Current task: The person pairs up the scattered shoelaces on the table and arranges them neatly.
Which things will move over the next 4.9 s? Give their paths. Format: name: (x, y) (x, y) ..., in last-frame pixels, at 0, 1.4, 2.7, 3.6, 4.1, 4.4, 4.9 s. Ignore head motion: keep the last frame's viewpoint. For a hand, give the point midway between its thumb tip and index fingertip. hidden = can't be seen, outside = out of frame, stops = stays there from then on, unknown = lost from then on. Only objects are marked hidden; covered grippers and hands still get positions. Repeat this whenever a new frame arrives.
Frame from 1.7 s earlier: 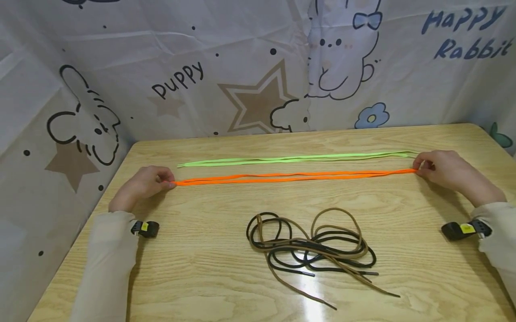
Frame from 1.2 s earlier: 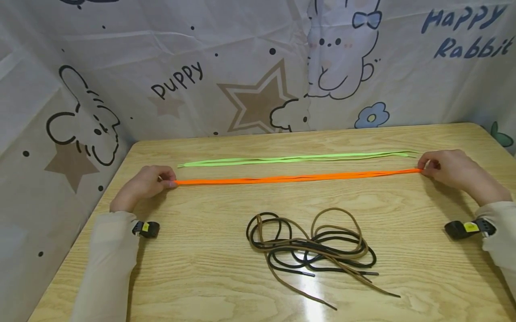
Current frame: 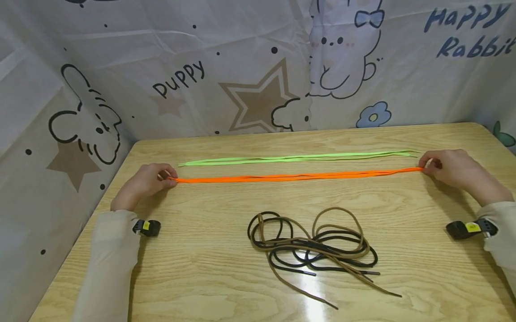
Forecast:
brown shoelace: (302, 243) (302, 243) (302, 243) (299, 247) (300, 248) (300, 249) (303, 228)
left hand: (175, 180) (174, 179) (235, 192) (277, 243) (274, 244) (272, 242) (269, 227)
right hand: (412, 168) (413, 166) (374, 175) (311, 242) (313, 248) (313, 246) (316, 229)

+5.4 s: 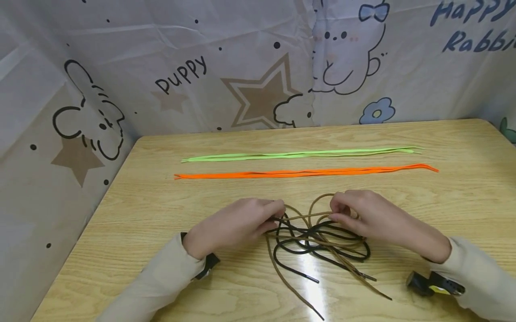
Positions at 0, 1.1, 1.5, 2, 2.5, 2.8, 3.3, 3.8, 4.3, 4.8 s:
brown shoelace: (306, 216) (304, 194) (304, 190) (303, 186) (303, 181) (303, 179) (302, 176) (300, 172) (299, 171) (298, 168)
left hand: (274, 221) (257, 201) (254, 197) (249, 190) (243, 187) (240, 185) (234, 181) (229, 178) (225, 174) (219, 172)
right hand: (323, 216) (338, 197) (341, 194) (345, 189) (349, 186) (350, 184) (353, 179) (356, 177) (358, 176) (362, 173)

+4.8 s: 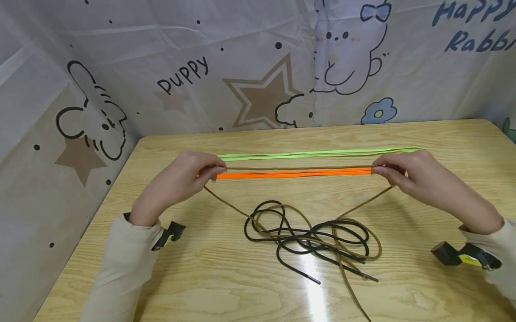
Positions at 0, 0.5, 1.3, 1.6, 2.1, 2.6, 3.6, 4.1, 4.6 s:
brown shoelace: (299, 168) (299, 166) (299, 163) (298, 163) (298, 161) (298, 160) (297, 172) (300, 178) (302, 182)
left hand: (221, 172) (218, 169) (211, 167) (208, 166) (205, 165) (201, 163) (186, 177) (181, 183) (170, 184)
right hand: (364, 173) (367, 170) (372, 167) (373, 166) (376, 165) (378, 164) (392, 172) (405, 175) (419, 178)

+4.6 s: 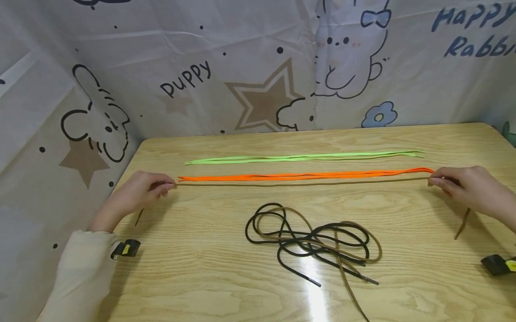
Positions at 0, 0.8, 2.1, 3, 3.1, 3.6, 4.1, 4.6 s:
left hand: (172, 186) (156, 191) (148, 195) (144, 196) (143, 196) (205, 195) (274, 202) (279, 210)
right hand: (419, 181) (443, 180) (460, 179) (467, 181) (466, 179) (405, 188) (325, 211) (304, 221)

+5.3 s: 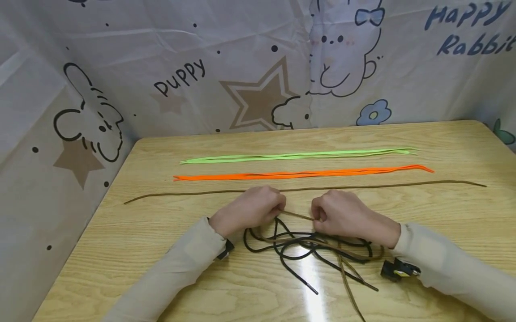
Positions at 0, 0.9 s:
brown shoelace: (298, 216) (301, 205)
left hand: (272, 210) (246, 209)
right hand: (310, 220) (340, 208)

